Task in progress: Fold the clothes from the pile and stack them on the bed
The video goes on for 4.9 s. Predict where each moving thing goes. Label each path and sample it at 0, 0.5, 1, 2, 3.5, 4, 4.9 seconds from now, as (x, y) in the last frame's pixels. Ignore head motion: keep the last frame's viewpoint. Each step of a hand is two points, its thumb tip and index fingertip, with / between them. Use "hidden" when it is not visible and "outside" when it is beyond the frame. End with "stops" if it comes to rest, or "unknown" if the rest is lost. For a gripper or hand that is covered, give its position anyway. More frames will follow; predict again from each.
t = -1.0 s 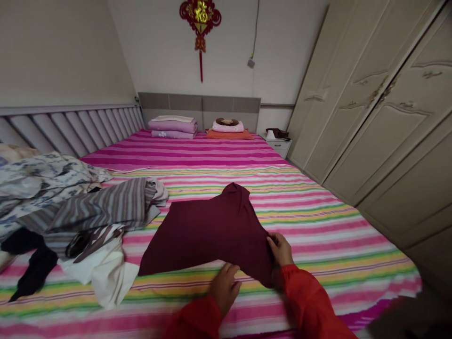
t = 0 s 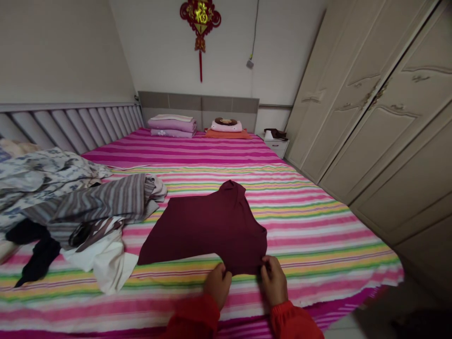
left hand: (227, 274)/(228, 277) (232, 287)/(233, 291) (240, 283)/(239, 292) (175, 206)/(171, 207) (165, 231)/(167, 222) (197, 243)/(200, 232) (152, 254)/(169, 244)
right hand: (264, 266)/(262, 262) (255, 256)/(258, 258) (232, 214)/(234, 219) (231, 209)/(234, 214) (239, 232)/(238, 223) (222, 243)/(221, 232) (252, 264)/(240, 260)

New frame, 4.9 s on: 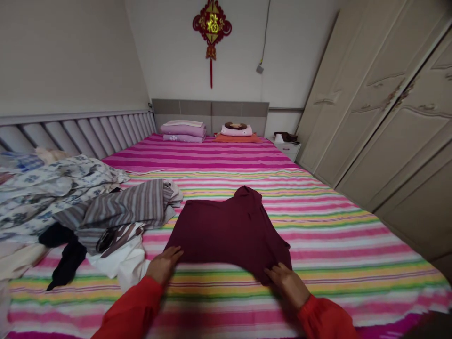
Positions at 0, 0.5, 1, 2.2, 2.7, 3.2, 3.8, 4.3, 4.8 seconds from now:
maroon short-sleeved shirt: (227, 233) (226, 246) (223, 249) (222, 244) (224, 245) (221, 246) (220, 248) stops
left hand: (169, 260)/(185, 250) (201, 247)/(209, 243) (194, 210)/(197, 209) (184, 206)/(182, 207) (185, 208)/(185, 208) (182, 207)/(184, 206) (180, 223)/(177, 227) (184, 214)/(181, 217) unknown
right hand: (274, 277)/(261, 271) (262, 229)/(259, 230) (248, 203)/(242, 202) (251, 198)/(249, 196) (259, 194)/(257, 192) (251, 192)/(249, 189) (240, 218)/(240, 211) stops

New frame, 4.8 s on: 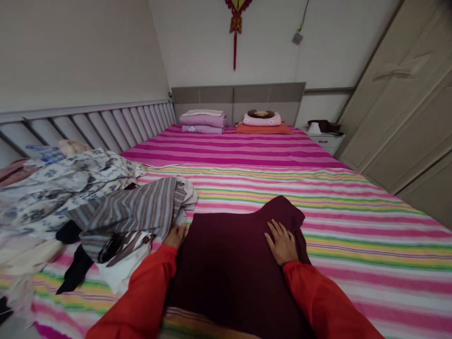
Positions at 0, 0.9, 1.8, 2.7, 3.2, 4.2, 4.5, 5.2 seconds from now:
maroon short-sleeved shirt: (234, 262) (240, 260) (240, 260) (248, 263) (250, 262) (251, 258) (246, 263) (246, 262)
right hand: (267, 233)/(267, 222) (267, 233)/(266, 221) (285, 247)/(280, 239) (317, 243)/(323, 252) (338, 298)/(352, 310) outside (344, 330)/(358, 336) (363, 333)/(360, 330)

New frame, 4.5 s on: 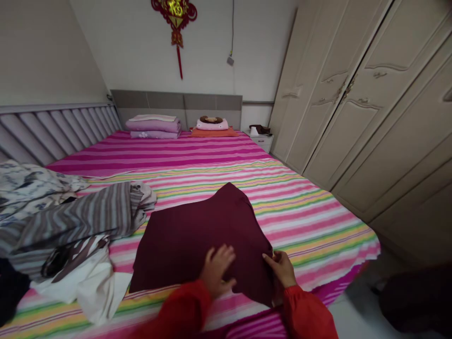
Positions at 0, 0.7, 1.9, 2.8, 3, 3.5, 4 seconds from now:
left hand: (225, 272)/(230, 253) (239, 274)/(243, 265) (210, 234)/(211, 224) (213, 236)/(213, 223) (213, 234)/(212, 223) (126, 280)/(124, 274) (127, 292)/(119, 302)
right hand: (265, 253)/(273, 254) (273, 249)/(273, 249) (216, 214)/(214, 205) (205, 221)/(205, 212) (216, 223)/(218, 214) (220, 221)/(222, 212) (220, 235)/(222, 225)

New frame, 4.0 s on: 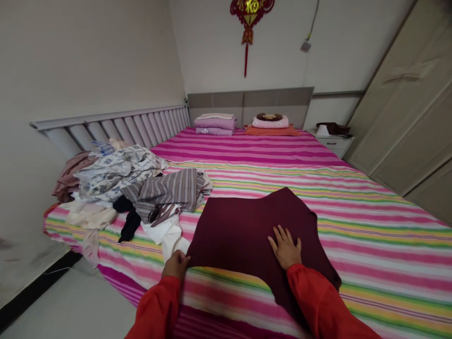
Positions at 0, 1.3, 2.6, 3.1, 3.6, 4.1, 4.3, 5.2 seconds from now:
maroon short-sleeved shirt: (251, 234) (254, 237) (254, 236) (254, 236) (255, 234) (253, 221) stops
left hand: (188, 252)/(183, 256) (218, 202)/(217, 195) (198, 257)/(196, 255) unknown
right hand: (269, 237)/(271, 228) (280, 246)/(280, 235) (320, 292)/(333, 290) (304, 297)/(304, 297) (321, 270)/(322, 273) (304, 221)/(305, 223) (301, 220)/(300, 221) (307, 253)/(299, 235)

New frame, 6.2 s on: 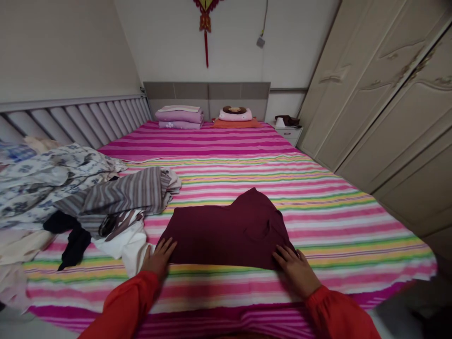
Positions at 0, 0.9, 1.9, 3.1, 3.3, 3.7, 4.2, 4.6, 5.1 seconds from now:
maroon short-sleeved shirt: (226, 234) (225, 236) (227, 240) (225, 240) (225, 240) (225, 240) (219, 240) (210, 238) (202, 240)
left hand: (164, 262)/(179, 243) (187, 215)/(189, 207) (171, 225)/(174, 223) (166, 227)/(166, 220) (196, 224)/(195, 214) (203, 228)/(202, 217) (259, 249)/(253, 230) (221, 219)/(234, 219) (226, 228)/(223, 224)
right hand: (285, 267)/(267, 252) (259, 200)/(253, 190) (280, 237)/(272, 234) (265, 228)/(266, 218) (259, 227)/(261, 216) (278, 235)/(287, 228) (275, 237)/(274, 235) (245, 225)/(246, 210) (232, 243)/(231, 228)

